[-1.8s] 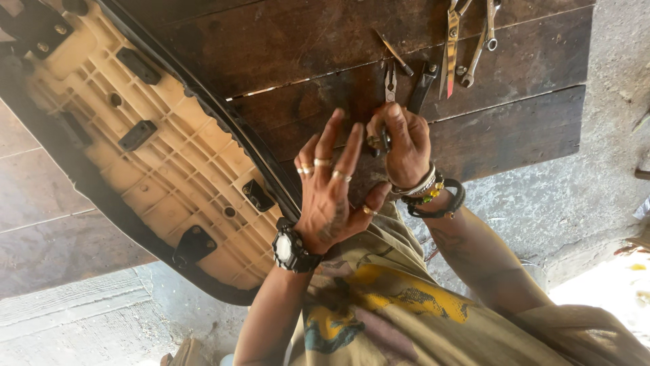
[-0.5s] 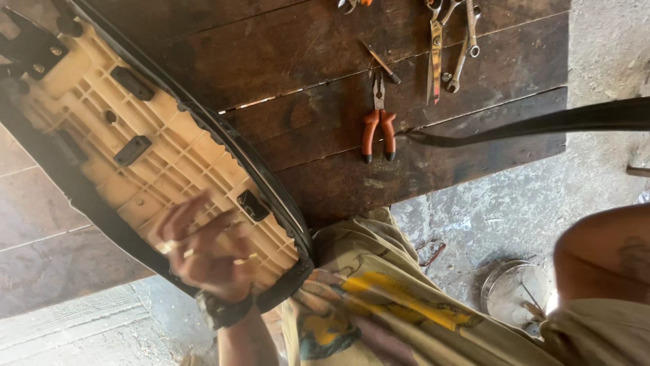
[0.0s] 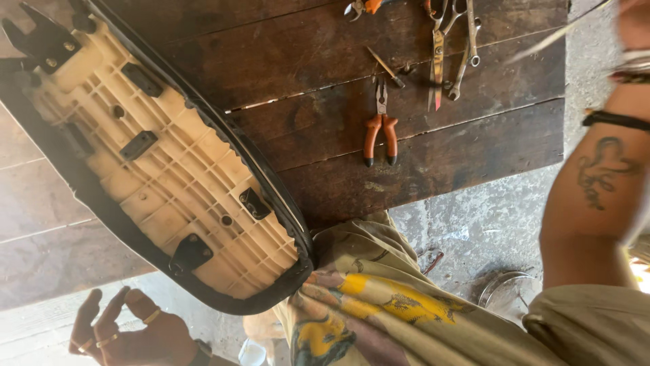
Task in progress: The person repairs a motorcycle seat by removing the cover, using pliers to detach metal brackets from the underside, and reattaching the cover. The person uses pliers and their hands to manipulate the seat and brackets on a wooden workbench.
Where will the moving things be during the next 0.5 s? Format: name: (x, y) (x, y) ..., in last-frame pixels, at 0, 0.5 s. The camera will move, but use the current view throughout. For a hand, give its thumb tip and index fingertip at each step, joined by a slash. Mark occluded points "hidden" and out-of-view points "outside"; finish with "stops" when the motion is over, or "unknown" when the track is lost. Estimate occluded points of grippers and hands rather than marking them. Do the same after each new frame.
left hand: (131, 284)/(123, 285) (97, 274)/(93, 272)

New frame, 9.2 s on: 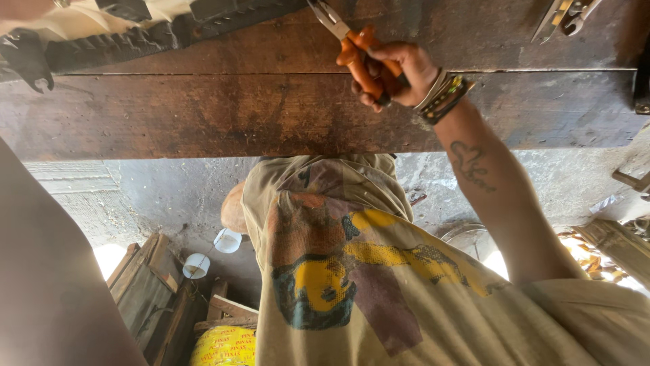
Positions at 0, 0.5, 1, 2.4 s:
motorcycle seat with beige base and black cover: hidden hidden (67, 13) outside
orange-handled combination pliers: (355, 46) (362, 46) (327, 67) (310, 85)
right hand: (374, 52)/(345, 65) (375, 42)/(348, 61) (344, 70)/(320, 84) (324, 96)/(302, 105)

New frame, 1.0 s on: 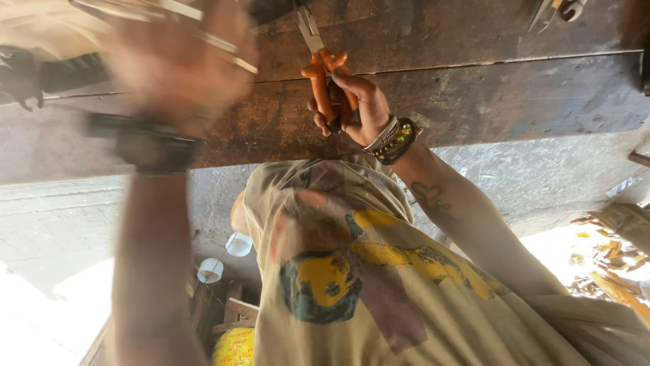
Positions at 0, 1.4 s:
motorcycle seat with beige base and black cover: (66, 41) (101, 10)
orange-handled combination pliers: (324, 69) (308, 89)
left hand: (232, 24)/outside (281, 14)/(295, 7)
right hand: (341, 72)/(317, 87) (322, 99)/(302, 108)

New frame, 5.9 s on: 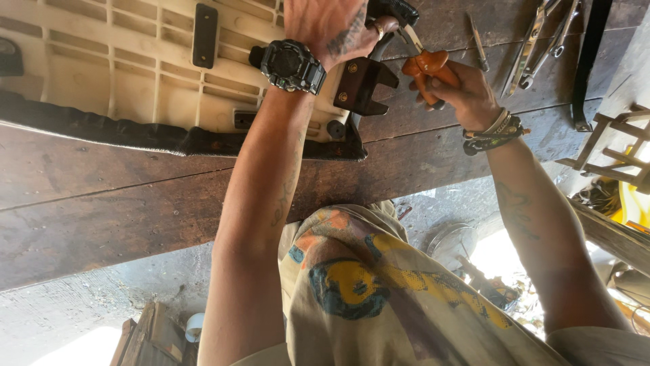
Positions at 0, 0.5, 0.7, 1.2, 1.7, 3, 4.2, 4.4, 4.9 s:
motorcycle seat with beige base and black cover: (162, 66) (148, 56) (142, 52) (126, 41) (101, 23) (128, 35) (145, 49) (143, 45) (146, 44)
orange-handled combination pliers: (425, 65) (458, 15) (473, 26) (437, 111) (418, 112) (410, 64) (430, 54) (419, 51) (443, 15)
right hand: (433, 85)/(419, 68) (468, 40)/(493, 28) (492, 51)/(515, 39) (430, 122)/(429, 126) (411, 119)/(408, 118) (411, 83)/(413, 95) (431, 76)/(440, 85) (424, 76)/(428, 82) (458, 43)/(491, 44)

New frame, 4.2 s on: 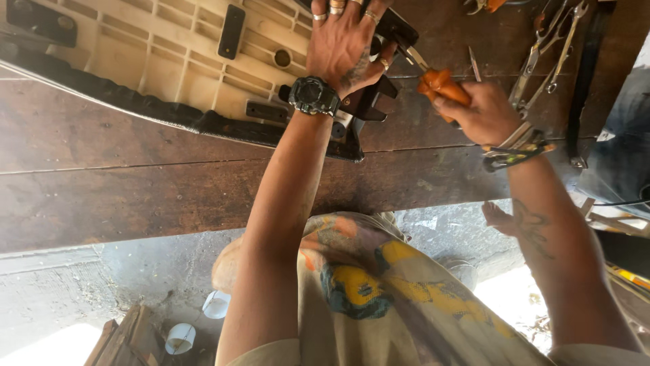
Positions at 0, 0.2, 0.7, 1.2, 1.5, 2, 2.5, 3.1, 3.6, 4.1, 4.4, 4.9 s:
motorcycle seat with beige base and black cover: (178, 51) (177, 46) (180, 47) (174, 40) (199, 40) (196, 115) (225, 137) (230, 132) (227, 136) (218, 140) (216, 138) (211, 140)
orange-handled combination pliers: (435, 82) (425, 80) (448, 48) (441, 110) (465, 112) (429, 138) (349, 166) (337, 175) (309, 151) (328, 157) (339, 160) (303, 118)
left hand: (390, 44)/outside (387, 40)/outside (384, 42)/outside (276, 131)/(189, 138) (284, 118)/(212, 101) (166, 165)/(130, 142) (328, 163)/(322, 149) (330, 158)/(328, 141) (331, 159)/(321, 146) (326, 159)/(317, 147) (326, 158)/(319, 146) (321, 157)/(311, 144)
right hand: (434, 101)/(443, 112) (428, 102)/(432, 109) (460, 73)/(491, 77) (444, 144)/(437, 122) (501, 119)/(493, 121) (516, 114)/(484, 110) (395, 175)/(397, 162) (364, 202)/(371, 182) (316, 134)/(314, 125) unknown

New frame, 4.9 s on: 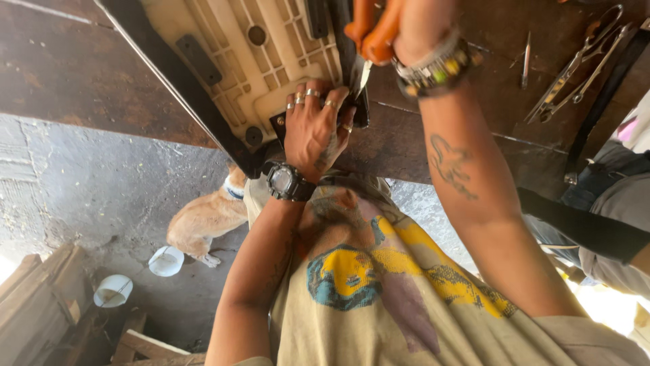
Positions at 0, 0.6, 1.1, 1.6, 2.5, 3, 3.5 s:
motorcycle seat with beige base and black cover: (242, 51) (236, 41) (232, 35) (244, 35) (248, 8) stops
orange-handled combination pliers: (373, 39) (428, 113) (425, 102) (430, 93) outside outside outside
left hand: (351, 108)/(346, 90) (352, 111)/(351, 91) (348, 107)/(344, 83) (363, 109)/(354, 91) outside (358, 9)/outside (356, 10)/outside
right hand: outside/(408, 3) (456, 90)/(452, 93) (463, 82)/(461, 85) (480, 64)/(479, 63) (425, 1)/outside outside outside

